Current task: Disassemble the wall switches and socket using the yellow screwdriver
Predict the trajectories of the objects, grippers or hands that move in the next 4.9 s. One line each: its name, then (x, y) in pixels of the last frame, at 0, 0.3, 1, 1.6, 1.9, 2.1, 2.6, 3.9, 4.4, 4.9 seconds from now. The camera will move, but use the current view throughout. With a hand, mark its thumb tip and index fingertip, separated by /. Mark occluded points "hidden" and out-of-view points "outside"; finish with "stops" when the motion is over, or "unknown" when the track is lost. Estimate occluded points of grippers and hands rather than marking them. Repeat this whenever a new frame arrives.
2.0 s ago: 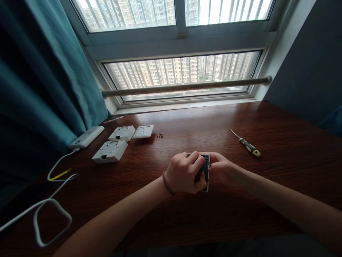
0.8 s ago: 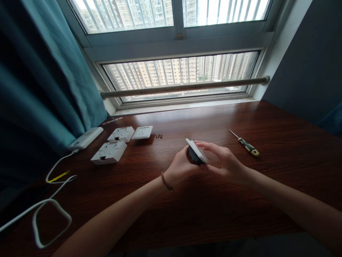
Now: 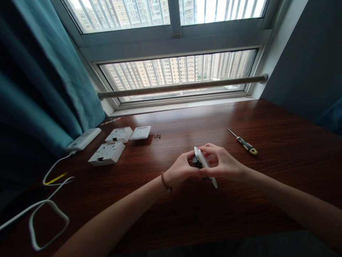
white wall switch with black back: (204, 165) (198, 163) (194, 156) (195, 157) (197, 157) (196, 158) (198, 158) (198, 158) (193, 154) (195, 155)
left hand: (208, 175)/(209, 158) (210, 177)/(209, 159) (202, 166)/(193, 157) (202, 166)/(195, 158) (204, 166)/(195, 159) (203, 167)/(196, 158) (202, 167)/(195, 162) (204, 168)/(194, 160) (201, 164)/(194, 152) (204, 167)/(198, 154)
right hand: (199, 174)/(196, 160) (198, 176)/(191, 153) (208, 171)/(198, 168) (207, 171)/(199, 165) (208, 170)/(201, 165) (207, 171)/(198, 163) (209, 173)/(201, 167) (210, 171)/(201, 165) (206, 171)/(194, 158) (208, 172)/(195, 159)

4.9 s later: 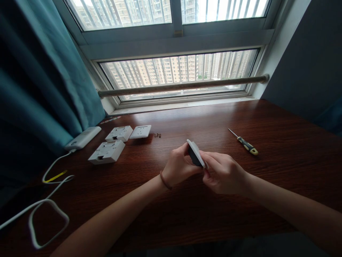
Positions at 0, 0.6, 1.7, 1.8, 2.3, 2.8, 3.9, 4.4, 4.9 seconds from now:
white wall switch with black back: (196, 154) (198, 155) (205, 169) (205, 164) (197, 154) (198, 153) (203, 152) (195, 153) (195, 157)
left hand: (205, 167)/(199, 154) (204, 167)/(198, 156) (205, 180)/(207, 162) (206, 176)/(206, 159) (207, 166)/(201, 157) (199, 157)/(199, 151) (203, 162)/(194, 137) (197, 152)/(192, 147) (199, 157)/(191, 149)
right hand: (209, 171)/(196, 158) (209, 170)/(198, 157) (203, 155)/(197, 145) (201, 168)/(198, 144) (204, 166)/(196, 152) (208, 168)/(199, 148) (214, 136)/(209, 147) (201, 159)/(193, 150) (198, 166)/(191, 161)

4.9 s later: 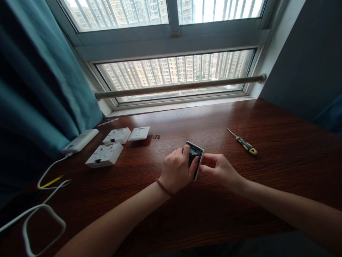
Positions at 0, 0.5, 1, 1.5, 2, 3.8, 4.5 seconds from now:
white wall switch with black back: (194, 158) (193, 158) (195, 160) (194, 159) (199, 165) hidden (200, 148)
yellow and black screwdriver: (243, 142) (243, 142) (243, 142) (243, 142) (243, 142) (216, 175) (223, 153)
left hand: (198, 158)/(191, 151) (195, 155)/(190, 152) (199, 159)/(192, 155) (196, 155)/(193, 153) (200, 165)/(200, 156) unknown
right hand: (197, 167)/(190, 163) (197, 171)/(191, 156) (198, 174)/(192, 163) (201, 172)/(195, 157) (198, 183)/(190, 153) (218, 183)/(210, 172) (214, 155)/(214, 155)

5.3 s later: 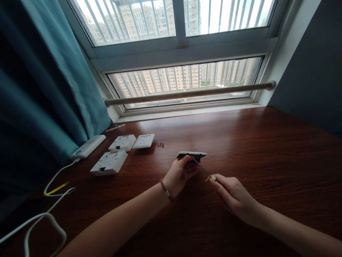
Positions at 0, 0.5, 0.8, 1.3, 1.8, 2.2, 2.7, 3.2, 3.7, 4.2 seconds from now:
white wall switch with black back: (192, 156) (194, 159) (192, 157) (190, 156) (201, 165) (191, 157) (200, 169) (194, 161) (201, 172) (194, 165)
yellow and black screwdriver: (214, 180) (213, 181) (212, 182) (212, 185) (212, 184) (211, 188) (216, 180) (212, 189) (215, 183) (214, 201)
left hand: (192, 156)/(194, 157) (196, 158)/(197, 160) (195, 157)/(196, 158) (196, 158)/(195, 156) (207, 170)/(205, 164) (194, 159)/(196, 158) (198, 166)/(204, 167) (195, 163)/(200, 163) (198, 169)/(204, 168) (191, 164)/(211, 171)
right hand: (212, 183)/(212, 193) (211, 184)/(215, 194) (211, 185)/(212, 196) (209, 188)/(213, 201) (211, 185)/(214, 198) (209, 191)/(212, 205) (212, 186)/(215, 196) (207, 192)/(212, 202) (209, 188)/(212, 192) (214, 200)/(210, 219)

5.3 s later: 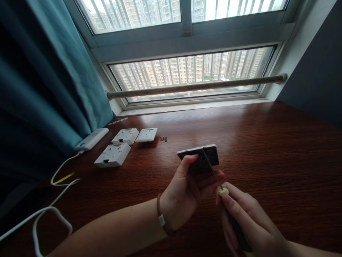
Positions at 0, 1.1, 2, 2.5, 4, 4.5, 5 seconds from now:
yellow and black screwdriver: (225, 195) (224, 192) (239, 171) (225, 158) (241, 199) (242, 200) (237, 210)
left hand: (198, 158)/(213, 163) (200, 158)/(206, 155) (205, 164)/(209, 164) (208, 164)/(210, 163) (210, 166)/(206, 157) stops
right hand: (219, 192)/(217, 211) (219, 195)/(224, 213) (225, 171)/(228, 173) (213, 165)/(216, 167) (239, 201)/(235, 207) (240, 200)/(235, 207) (235, 201)/(230, 213)

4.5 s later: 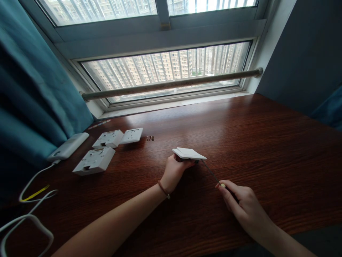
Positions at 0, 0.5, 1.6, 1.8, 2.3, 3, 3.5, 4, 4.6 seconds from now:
white wall switch with black back: (189, 155) (188, 155) (193, 160) (193, 160) (195, 160) (194, 161) (194, 160) (193, 162) (190, 156)
yellow and black screwdriver: (223, 187) (218, 197) (233, 215) (233, 215) (233, 217) (233, 217) (231, 218) (220, 216) (254, 155)
left hand: (195, 161)/(191, 152) (195, 162)/(191, 152) (200, 169)/(198, 157) (201, 169)/(199, 157) (201, 169)/(199, 160) (201, 168)/(201, 160) (200, 167)/(199, 159) (201, 170)/(197, 159) (189, 155)/(195, 162)
right hand: (221, 188)/(218, 194) (216, 189)/(212, 200) (211, 179)/(205, 160) (211, 180)/(205, 162) (211, 180)/(206, 163) (212, 179)/(206, 163) (211, 178)/(205, 163) (208, 171)/(205, 167) (235, 136)/(236, 139)

